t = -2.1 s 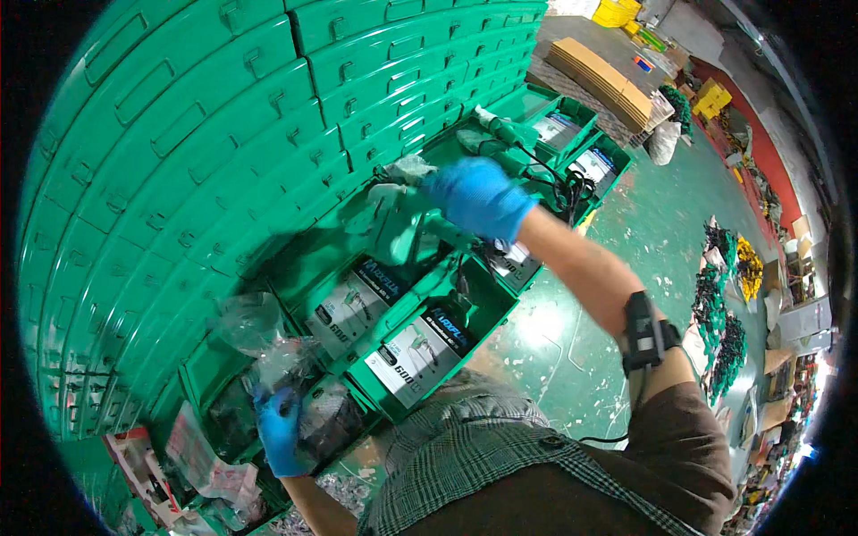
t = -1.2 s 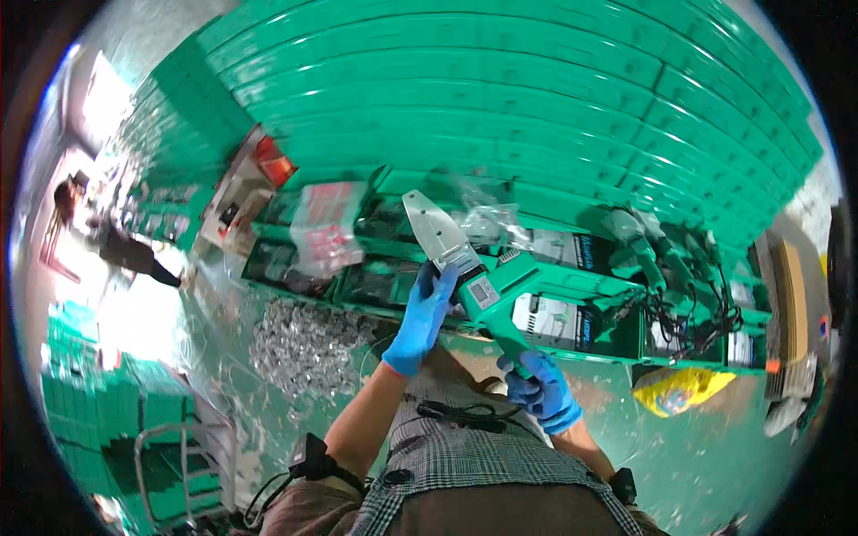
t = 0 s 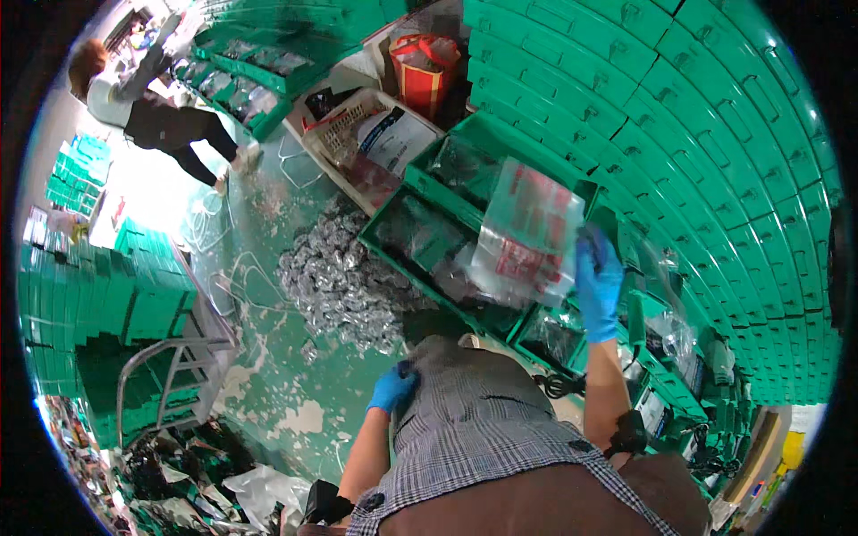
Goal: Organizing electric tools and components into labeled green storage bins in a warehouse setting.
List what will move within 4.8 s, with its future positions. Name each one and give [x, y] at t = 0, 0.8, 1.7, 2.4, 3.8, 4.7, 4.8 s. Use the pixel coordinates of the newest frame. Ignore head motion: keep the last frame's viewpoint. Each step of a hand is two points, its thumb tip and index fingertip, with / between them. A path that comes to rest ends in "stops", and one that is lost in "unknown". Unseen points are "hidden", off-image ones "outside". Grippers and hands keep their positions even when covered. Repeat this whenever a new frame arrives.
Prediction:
bubble wrap sleeve: hidden hidden hidden hidden [393, 142] [466, 173] [453, 161]
left hand: [395, 377]/[389, 368] [410, 193]/[410, 196] [461, 185]/[464, 183] [411, 195]/[416, 190] [380, 170]/[366, 145] [454, 208]/[447, 175] [431, 198]/[416, 163]
right hand: [576, 244]/[580, 226] [506, 171]/[507, 159] [514, 190]/[514, 180] [501, 189]/[506, 180] outside unknown

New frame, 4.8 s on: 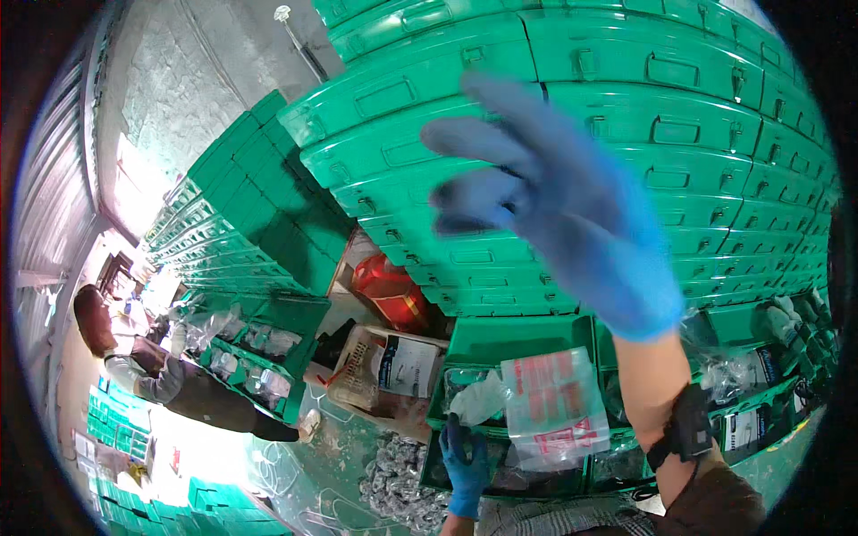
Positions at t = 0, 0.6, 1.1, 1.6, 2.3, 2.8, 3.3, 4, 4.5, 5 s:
bubble wrap sleeve: [479, 398] [469, 399] [484, 399] [506, 409] [499, 392] [503, 376] [477, 324] [588, 372] [657, 406] [620, 410]
left hand: [475, 437]/[450, 416] [478, 435]/[448, 415] [491, 434]/[461, 413] [511, 446]/[485, 425] [479, 412]/[459, 396] [490, 396]/[471, 385] [478, 368]/[450, 340] [569, 394]/[572, 383] [643, 429]/[636, 388] [610, 416]/[600, 409]
right hand: [531, 212]/[479, 92] [530, 195]/[520, 172] [543, 199]/[530, 176] [791, 278]/[777, 234] [610, 151]/[618, 131] [550, 166]/[556, 141] [512, 328]/[535, 279] [603, 381]/[595, 379] [672, 413]/[666, 422] [679, 432]/[677, 430]

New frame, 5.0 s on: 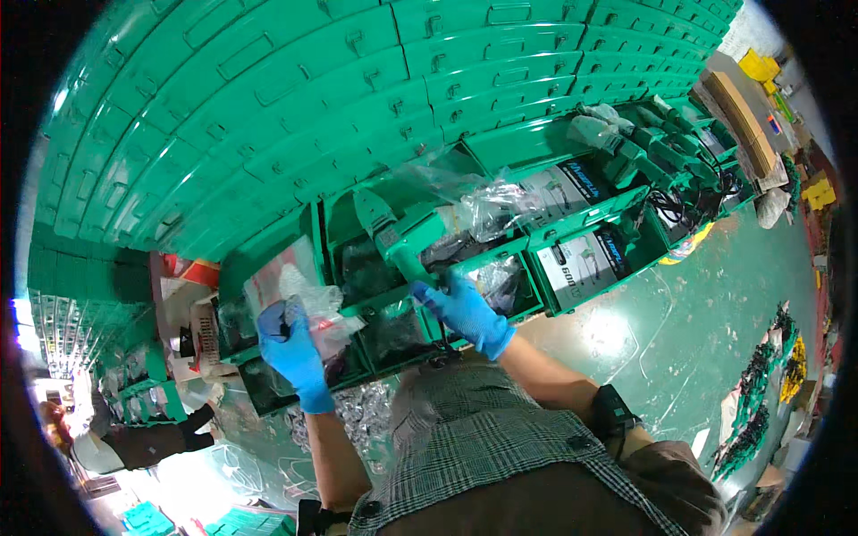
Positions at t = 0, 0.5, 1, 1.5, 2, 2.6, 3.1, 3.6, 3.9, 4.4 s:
green electric welding tool with cord: [401, 243] [456, 288] [456, 289] [586, 287] [615, 288] [602, 195] [589, 173] [599, 159] [634, 156] [586, 208]
bubble wrap sleeve: [311, 295] [325, 229] [371, 205] [512, 219] [556, 245] [566, 137] [575, 120] [603, 123] [608, 132] [578, 150]
clear plastic bag: [476, 198] [476, 198] [476, 198] [476, 198] [473, 176] [531, 146] [537, 94] [569, 108] [593, 141] [559, 202]
left hand: [297, 307]/[287, 304] [312, 229]/[301, 225] [375, 223]/[360, 210] [528, 300]/[536, 277] [478, 221]/[479, 173] [572, 237]/[570, 171] [567, 174]/[561, 105] [573, 158]/[595, 108] [629, 217]/[655, 177] [607, 276]/[596, 254]
right hand: [421, 287]/[429, 282] [507, 367]/[498, 332] [496, 373]/[498, 335] [607, 360]/[584, 349] [647, 350]/[629, 328] [630, 278]/[619, 248] [617, 259]/[637, 212] [625, 242]/[636, 196] [651, 227]/[648, 202] [651, 276]/[625, 254]

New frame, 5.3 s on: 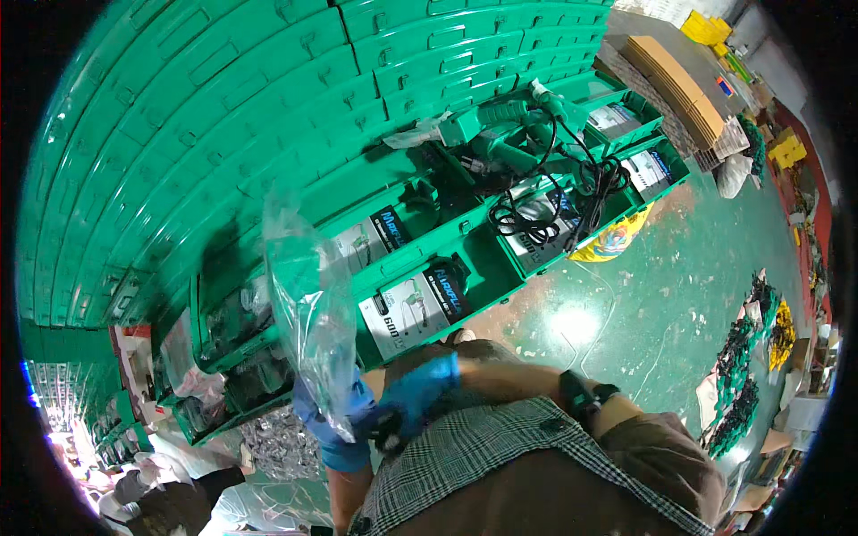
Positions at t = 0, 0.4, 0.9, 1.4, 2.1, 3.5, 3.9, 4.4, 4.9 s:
green electric welding tool with cord: [311, 301] [347, 306] [381, 245] [364, 227] [371, 229] [383, 227] [371, 232] stops
bubble wrap sleeve: [292, 241] [361, 240] [412, 205] [406, 198] [419, 195] [423, 196] [418, 196] [419, 205] [419, 205]
clear plastic bag: [311, 308] [353, 314] [383, 257] [379, 217] [385, 219] [395, 220] [379, 229] [386, 226] [386, 226]
stack of red-printed plastic bags: [188, 364] [188, 364] [188, 364] [188, 364] [188, 364] [188, 364] [188, 364] [184, 374] [247, 289]
left hand: [296, 384]/[315, 364] [307, 363]/[315, 330] [340, 280]/[352, 250] [342, 252]/[339, 214] [364, 275]/[362, 273] [387, 254]/[372, 242] [190, 373]/[180, 382] [168, 387]/[170, 385] [240, 332]/[235, 327]
right hand: [398, 429]/[359, 413] [455, 403]/[434, 402] [404, 367]/[408, 356] [403, 238]/[394, 230] [406, 250]/[385, 239] [434, 234]/[439, 222] [418, 237]/[430, 233] [390, 217]/[393, 167] [290, 284]/[295, 275]

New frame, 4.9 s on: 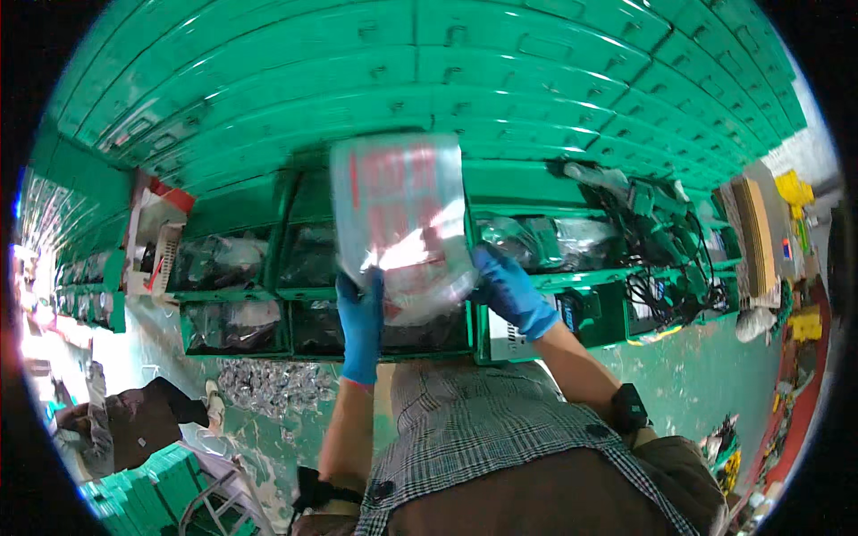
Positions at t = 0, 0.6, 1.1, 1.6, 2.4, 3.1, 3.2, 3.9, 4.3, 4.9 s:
green electric welding tool with wrapped plate: [641, 194] [641, 194] [641, 194] [641, 194] [641, 194] [641, 194] [645, 200] [686, 164] [601, 475] [563, 497]
stack of red-printed plastic bags: [402, 225] [424, 232] stops
clear plastic bag: hidden [459, 262] [459, 256] [469, 240] [525, 262] [487, 199] [489, 201] [536, 451] outside outside
left hand: [374, 267]/[358, 256] [405, 263]/[404, 262] [424, 271]/[419, 261] [470, 275]/[459, 254] [511, 311]/[490, 296] [482, 275]/[479, 237] [485, 278]/[477, 242] [565, 457]/[532, 485] outside [536, 523]/outside
right hand: [483, 253]/[471, 243] [510, 273]/[531, 248] [472, 288]/[466, 280] [538, 277]/[545, 249] [529, 294]/[524, 290] [661, 236]/[667, 214] [672, 221]/[680, 198] [758, 226]/[746, 195] [700, 449]/[674, 451] [619, 491]/[604, 483]

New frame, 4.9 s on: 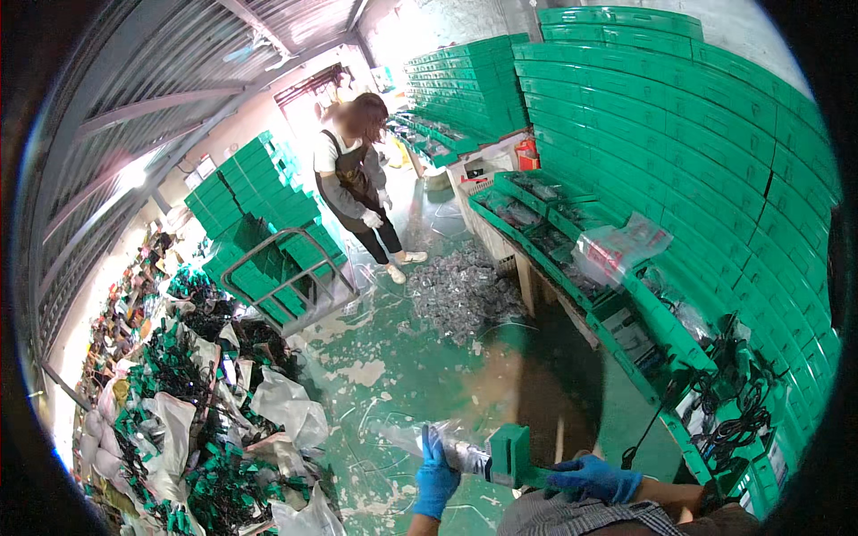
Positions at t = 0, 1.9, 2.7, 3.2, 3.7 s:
green electric welding tool with wrapped plate: [507, 457] [515, 310] [569, 317] [616, 353] [631, 358]
clear plastic bag: [422, 440] [509, 268] [585, 310] [625, 347] [638, 368]
left hand: [453, 462]/[435, 432] [498, 291]/[503, 291] [532, 307]/[550, 284] [598, 335]/[630, 325] [616, 338]/[640, 331]
right hand: [550, 478]/[542, 480] [518, 292]/[533, 277] [577, 363]/[575, 364] [598, 387]/[599, 387] [613, 374]/[613, 381]

